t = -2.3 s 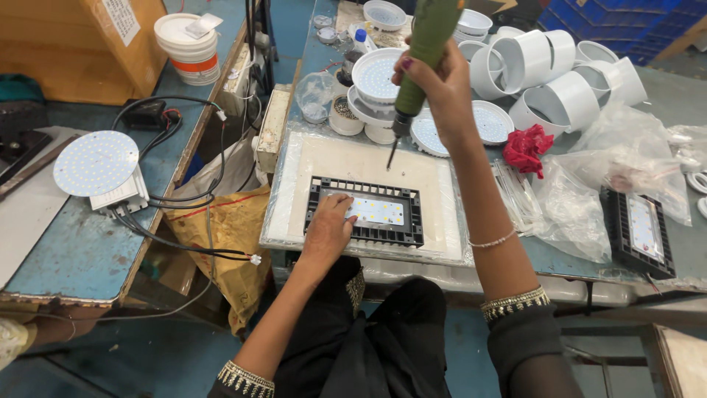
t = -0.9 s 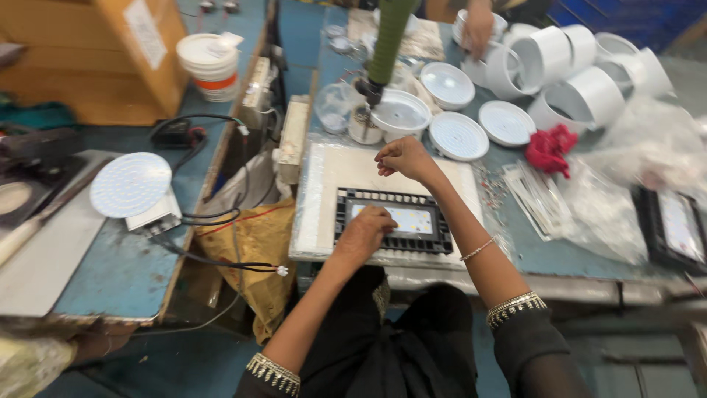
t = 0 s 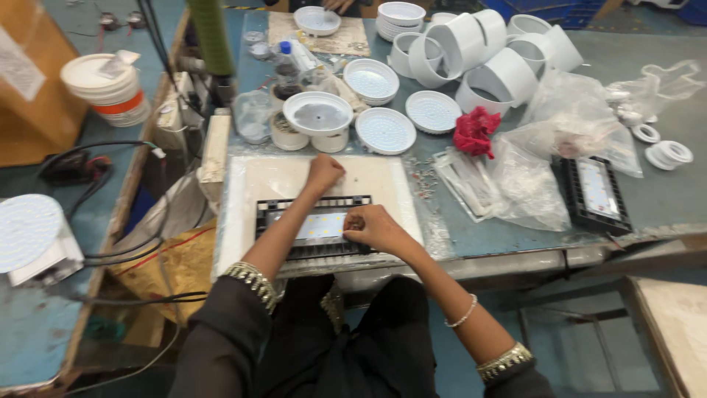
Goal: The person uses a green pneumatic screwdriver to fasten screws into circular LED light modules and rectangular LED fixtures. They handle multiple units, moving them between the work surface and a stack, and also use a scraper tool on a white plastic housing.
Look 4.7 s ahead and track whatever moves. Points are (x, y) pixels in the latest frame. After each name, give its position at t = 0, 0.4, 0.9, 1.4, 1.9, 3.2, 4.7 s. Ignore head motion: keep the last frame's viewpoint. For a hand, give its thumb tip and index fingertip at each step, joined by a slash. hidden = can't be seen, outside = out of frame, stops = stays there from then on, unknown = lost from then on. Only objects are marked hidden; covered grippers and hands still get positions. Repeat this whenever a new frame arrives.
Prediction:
black rectangular fixture housing: (315, 228) (318, 232) (312, 229) (319, 227) (322, 226) (191, 280) outside
white rectangular LED board: (318, 226) (323, 226) (316, 224) (319, 223) (317, 223) (178, 283) outside
left hand: (354, 163)/(352, 161) (296, 194)/(288, 179) (255, 216)/(249, 198) (259, 217)/(256, 203) (263, 216)/(260, 205) (94, 298)/(101, 283) outside
right hand: (345, 235)/(346, 229) (356, 184)/(358, 182) (359, 176)/(354, 170) (355, 196)/(353, 186) (346, 235)/(340, 210) (263, 232)/(240, 223) (125, 258)/(118, 247)

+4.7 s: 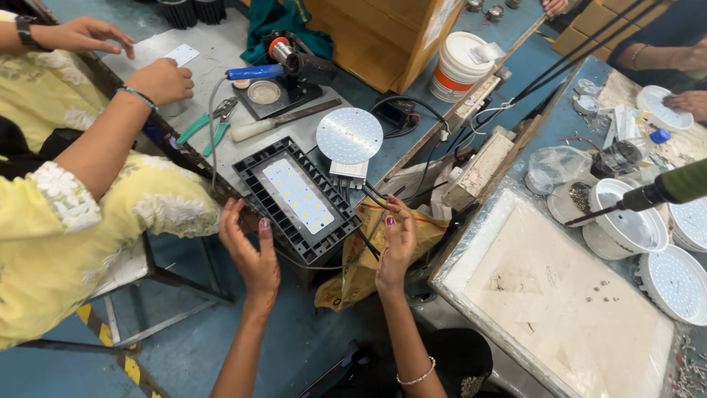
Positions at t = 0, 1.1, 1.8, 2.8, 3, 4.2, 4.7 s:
white tub with orange label: (460, 71) (460, 71) (460, 71) (480, 68) (478, 80) (529, 295) (533, 301)
round white tub lid: (468, 53) (468, 53) (468, 53) (481, 52) (477, 63) (520, 266) (524, 267)
flat metal scraper: (486, 52) (486, 52) (486, 52) (499, 49) (495, 55) (532, 271) (481, 237)
left hand: (267, 220)/(243, 203) (328, 248)/(297, 210) (483, 108)/(436, 76) (500, 80)/(448, 41) (500, 91)/(442, 60) (474, 294)/(453, 214) (383, 297)/(376, 270)
right hand: (391, 219)/(388, 205) (445, 226)/(441, 219) (538, 265)/(529, 265) (518, 262)/(511, 262) (520, 259)/(512, 259) (558, 260)/(556, 275) (516, 242)/(515, 237)

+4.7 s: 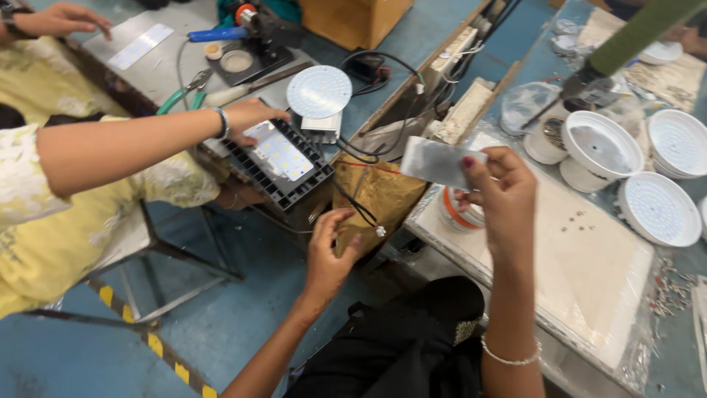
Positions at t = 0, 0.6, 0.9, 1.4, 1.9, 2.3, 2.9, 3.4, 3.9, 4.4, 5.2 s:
white rectangular LED board: (278, 151) (279, 151) (284, 151) (282, 150) (283, 144) (258, 104) (242, 89) (290, 144) (360, 190) (352, 201) (343, 200)
flat metal scraper: (442, 164) (375, 168) (359, 178) (362, 179) (363, 184) (357, 186) (355, 190) (393, 149) (424, 170) (400, 173) (349, 153)
left hand: (359, 235)/(351, 211) (303, 173)/(259, 127) (309, 178)/(271, 120) (307, 183)/(277, 118) (302, 166)/(284, 119) (266, 84)/(283, 90) (219, 35)/(255, 54) (241, 98)/(270, 100) (302, 149)/(349, 141) (320, 139)/(363, 147) (320, 138)/(346, 146)
right hand: (472, 160)/(474, 159) (398, 163)/(398, 166) (380, 172)/(378, 172) (380, 175)/(379, 175) (382, 179)/(382, 179) (378, 181)/(376, 180) (374, 185)/(373, 185) (406, 168)/(399, 161) (431, 190)/(427, 183) (423, 177)/(423, 163) (364, 169)/(354, 146)

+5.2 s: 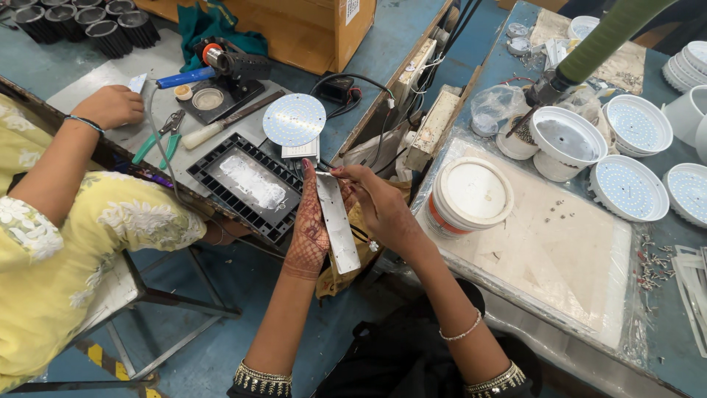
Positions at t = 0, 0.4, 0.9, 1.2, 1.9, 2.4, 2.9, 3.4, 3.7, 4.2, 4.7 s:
white rectangular LED board: (336, 222) (332, 223) (334, 224) (331, 226) (327, 212) (323, 197) (317, 193) (309, 196) (324, 215) (321, 223) (292, 239)
flat metal scraper: (337, 177) (340, 181) (340, 194) (335, 208) (341, 237) (344, 239) (345, 240) (372, 220) (368, 201) (370, 216) (515, 224)
left hand: (304, 164)/(331, 169) (306, 163)/(338, 168) (313, 165)/(344, 175) (310, 166)/(340, 176) (302, 154)/(329, 164) (293, 141)/(322, 148) (289, 136)/(318, 142) (287, 136)/(319, 145) (306, 154)/(338, 164) (300, 163)/(330, 174) (266, 174)/(301, 183)
right hand: (354, 190)/(341, 169) (350, 189)/(338, 175) (345, 201)/(332, 185) (348, 217)/(332, 200) (357, 247)/(339, 227) (363, 249)/(344, 228) (359, 247)/(341, 232) (371, 231)/(362, 212) (366, 207)/(361, 192) (372, 215)/(364, 202) (531, 228)/(524, 215)

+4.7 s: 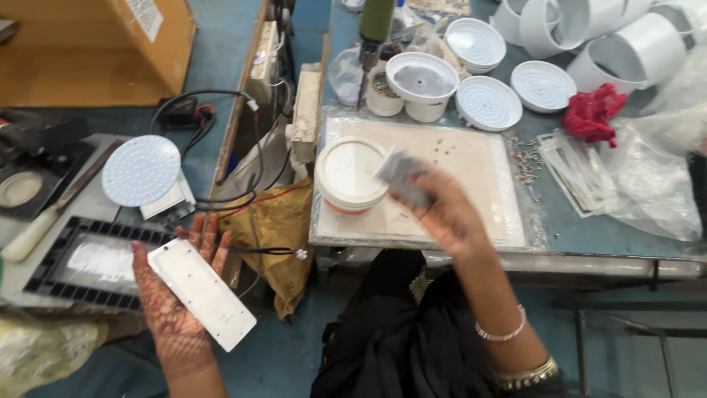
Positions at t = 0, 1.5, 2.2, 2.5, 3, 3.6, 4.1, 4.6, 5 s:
white rectangular LED board: (201, 294) (247, 266) (304, 257) (299, 260) (291, 263) (285, 257) (280, 259) (265, 249) (264, 248)
flat metal scraper: (405, 178) (436, 68) (323, 218) (291, 221) (277, 255) (309, 294) (292, 268) (312, 292) (286, 272)
left hand: (132, 243)/(183, 232) (176, 219)/(217, 208) (247, 196)/(292, 192) (240, 201)/(289, 195) (244, 208)/(276, 204) (230, 206)/(268, 202) (228, 207)/(263, 207) (208, 203)/(240, 198) (208, 200)/(239, 196)
right hand: (418, 177)/(410, 166) (443, 65)/(435, 59) (348, 224)/(330, 211) (304, 228)/(281, 214) (309, 258)/(278, 250) (337, 283)/(311, 279) (316, 269)/(289, 261) (331, 293)/(305, 286) (312, 270)/(283, 264)

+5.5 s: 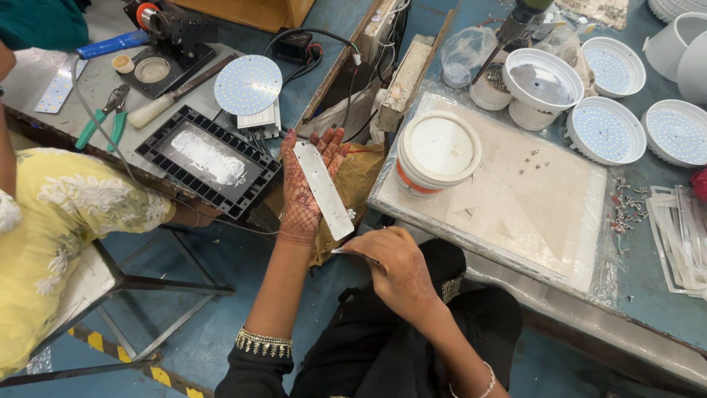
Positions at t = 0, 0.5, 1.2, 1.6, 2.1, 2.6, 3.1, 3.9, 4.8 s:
white rectangular LED board: (324, 190) (341, 212) (325, 202) (319, 198) (316, 220) (597, 246) (588, 235) (595, 242) (595, 242)
flat metal scraper: (351, 253) (351, 170) (373, 251) (357, 250) (568, 264) outside outside (687, 360) outside
left hand: (289, 132)/(315, 137) (315, 149)/(345, 160) (296, 142)/(329, 150) (278, 140)/(308, 145) (254, 172)/(293, 178) (652, 268)/(617, 232) (612, 290)/(615, 269) (460, 196)/(462, 179) unknown
right hand: (372, 254)/(349, 244) (365, 182)/(351, 165) (375, 252)/(357, 241) (369, 256)/(354, 243) (564, 269)/(572, 254) outside outside (687, 361)/(693, 349) outside

